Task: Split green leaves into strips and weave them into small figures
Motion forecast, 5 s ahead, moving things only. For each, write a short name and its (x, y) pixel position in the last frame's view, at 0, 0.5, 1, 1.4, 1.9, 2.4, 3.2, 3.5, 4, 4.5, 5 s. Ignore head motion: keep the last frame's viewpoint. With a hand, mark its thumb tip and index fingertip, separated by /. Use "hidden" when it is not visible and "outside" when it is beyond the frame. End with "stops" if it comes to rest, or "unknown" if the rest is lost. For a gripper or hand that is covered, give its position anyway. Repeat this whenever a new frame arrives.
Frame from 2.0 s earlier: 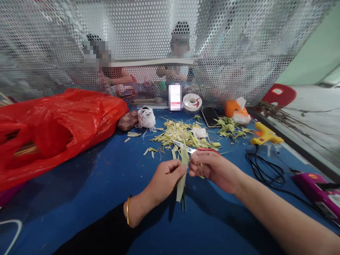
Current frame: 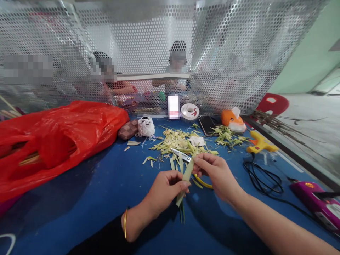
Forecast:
pale green leaf strip: (186, 178) (183, 157) (157, 134) (165, 135) (167, 140) (169, 149) (165, 150) (168, 151) (171, 151) (173, 150) (166, 152)
left hand: (194, 182)/(188, 188) (173, 158)/(170, 165) (158, 129)/(150, 139) (168, 136)/(164, 129) (164, 130)/(163, 131) (171, 136)/(169, 138) (166, 132)/(166, 136) (168, 132)/(167, 138) (171, 134)/(167, 142) (171, 135)/(169, 143) (166, 131)/(165, 138)
right hand: (192, 157)/(195, 166) (196, 155)/(199, 163) (169, 138)/(160, 133) (170, 137)/(173, 143) (164, 140)/(168, 149) (171, 132)/(172, 133) (167, 140)/(170, 143) (166, 139)/(171, 144) (169, 140)/(172, 145) (172, 141)/(174, 147) (173, 137)/(173, 141)

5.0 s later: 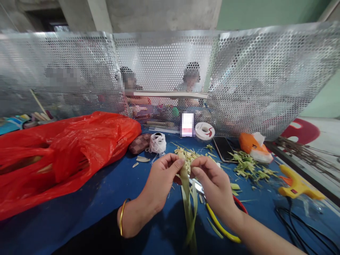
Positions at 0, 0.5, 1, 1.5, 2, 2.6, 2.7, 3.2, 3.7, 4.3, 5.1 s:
pale green leaf strip: (185, 184) (186, 184) (179, 178) (177, 170) (181, 168) (186, 167) (185, 164) (183, 167) (184, 162) (185, 163) (193, 172)
left hand: (187, 159)/(184, 166) (188, 159)/(183, 168) (177, 151)/(174, 158) (174, 149)/(171, 155) (177, 152)/(178, 158) (181, 157)/(182, 160) (183, 158)/(183, 157) (182, 157)/(181, 163) (189, 160)/(184, 165) (195, 167)/(188, 170) (197, 179)/(197, 179)
right hand: (194, 166)/(193, 170) (189, 172)/(192, 180) (187, 181)/(190, 187) (192, 165)/(193, 162) (190, 173)/(185, 174) (184, 172)/(182, 186) (184, 173)/(183, 189) (182, 170)/(179, 183) (186, 169)/(190, 176) (186, 169)/(191, 176) (194, 158)/(196, 163)

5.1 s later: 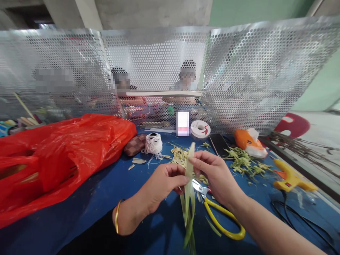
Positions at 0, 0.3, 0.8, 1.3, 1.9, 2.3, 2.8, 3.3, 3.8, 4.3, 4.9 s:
pale green leaf strip: (189, 172) (186, 175) (181, 170) (181, 176) (179, 178) (189, 167) (188, 161) (185, 164) (180, 171) (172, 205) outside
curved green leaf strip: (192, 218) (192, 218) (192, 218) (192, 218) (192, 218) (192, 218) (192, 218) (192, 218) (192, 218) (192, 218) (191, 229)
left hand: (193, 180)/(193, 179) (187, 163)/(194, 172) (185, 163)/(185, 169) (188, 165)/(186, 171) (187, 165)/(184, 170) (188, 165)/(193, 178) (185, 163)/(186, 173) (186, 167)/(185, 170) (179, 166)/(178, 167) (165, 193)/(168, 190) (175, 211)/(179, 212)
right hand: (190, 158)/(191, 163) (188, 162)/(190, 168) (186, 161)/(189, 167) (185, 165)/(191, 174) (195, 153)/(194, 151) (197, 150)/(200, 161) (201, 149)/(205, 133) (189, 166)/(185, 169) (184, 173)/(189, 184) (181, 214)/(184, 229) (174, 224)/(173, 241)

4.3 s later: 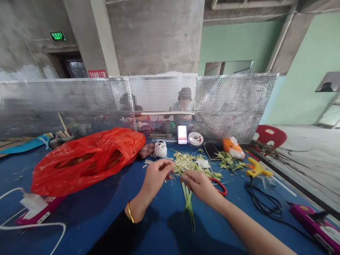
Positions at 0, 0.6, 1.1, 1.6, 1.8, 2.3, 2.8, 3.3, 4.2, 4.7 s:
pale green leaf strip: (177, 172) (189, 196) (154, 179) (164, 196) (167, 195) (168, 200) (174, 200) (170, 211) (167, 207) (174, 195)
narrow green leaf strip: (188, 190) (188, 190) (188, 190) (188, 179) (188, 175) (183, 207) (175, 210) (170, 218) (169, 213) (178, 194)
curved green leaf strip: (189, 198) (189, 199) (189, 200) (182, 198) stops
left hand: (173, 165)/(174, 166) (179, 173)/(181, 177) (150, 160)/(151, 162) (167, 169)/(168, 171) (172, 171)/(171, 173) (181, 175)/(178, 178) (185, 179)/(181, 181) (188, 182)/(183, 187) (182, 177)/(180, 182) (184, 179)/(182, 183)
right hand: (182, 176)/(184, 185) (178, 179)/(178, 191) (188, 185)/(189, 188) (189, 188)/(187, 193) (189, 179)/(187, 182) (179, 185)/(182, 186) (184, 179)/(188, 180) (184, 180)/(184, 182) (184, 182)/(185, 179) (185, 184)/(186, 187)

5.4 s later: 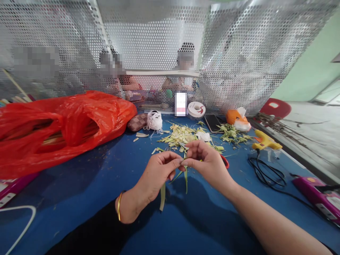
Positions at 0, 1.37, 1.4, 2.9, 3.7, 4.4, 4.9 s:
pale green leaf strip: (163, 190) (173, 189) (172, 189) (169, 162) (163, 167) (174, 171) (172, 173)
narrow green leaf strip: (163, 196) (176, 191) (175, 191) (170, 165) (165, 171) (176, 173) (174, 176)
curved green leaf strip: (178, 176) (178, 176) (178, 176) (178, 176) (177, 171) (180, 183) (177, 184)
left hand: (185, 158)/(183, 163) (190, 164)/(191, 170) (190, 165)/(190, 171) (167, 146)/(171, 145) (165, 147)/(168, 147) (177, 150)/(179, 153) (176, 152)/(177, 154)
right hand: (181, 160)/(186, 151) (186, 154)/(191, 157) (185, 154)/(190, 157) (166, 183)/(169, 195) (186, 165)/(185, 170) (174, 163)/(180, 168) (174, 167)/(178, 168)

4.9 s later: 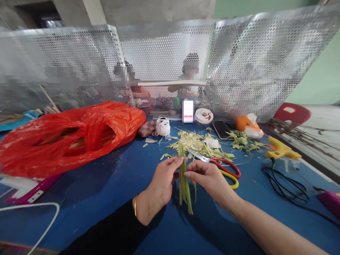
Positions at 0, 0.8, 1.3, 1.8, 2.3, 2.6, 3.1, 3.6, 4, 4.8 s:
pale green leaf strip: (182, 178) (178, 172) (180, 173) (182, 188) (184, 196) (177, 196) (168, 188) (171, 187) (176, 186) (175, 190)
narrow green leaf strip: (184, 181) (179, 173) (182, 174) (183, 189) (185, 197) (178, 197) (169, 189) (172, 187) (177, 186) (176, 191)
curved green leaf strip: (188, 190) (182, 176) (184, 176) (182, 193) (184, 201) (176, 200) (167, 192) (170, 191) (175, 190) (174, 194)
long thin green leaf strip: (195, 189) (195, 189) (195, 189) (195, 189) (195, 189) (195, 189) (195, 177) (199, 159) (197, 171) (191, 199)
left hand: (186, 157)/(187, 160) (179, 153)/(180, 154) (179, 154)/(182, 157) (195, 166)/(195, 171) (199, 168)/(201, 177) (199, 168)/(201, 178) (183, 157)/(184, 161) (185, 158)/(187, 163) (193, 161)/(191, 171) (191, 161)/(191, 169)
right hand: (184, 173)/(188, 174) (178, 186)/(178, 189) (176, 193)/(176, 199) (199, 156)/(192, 157) (193, 163)/(198, 169) (194, 162)/(199, 169) (202, 190)/(195, 190) (198, 156)/(200, 161) (209, 150)/(210, 155) (195, 159)/(196, 163)

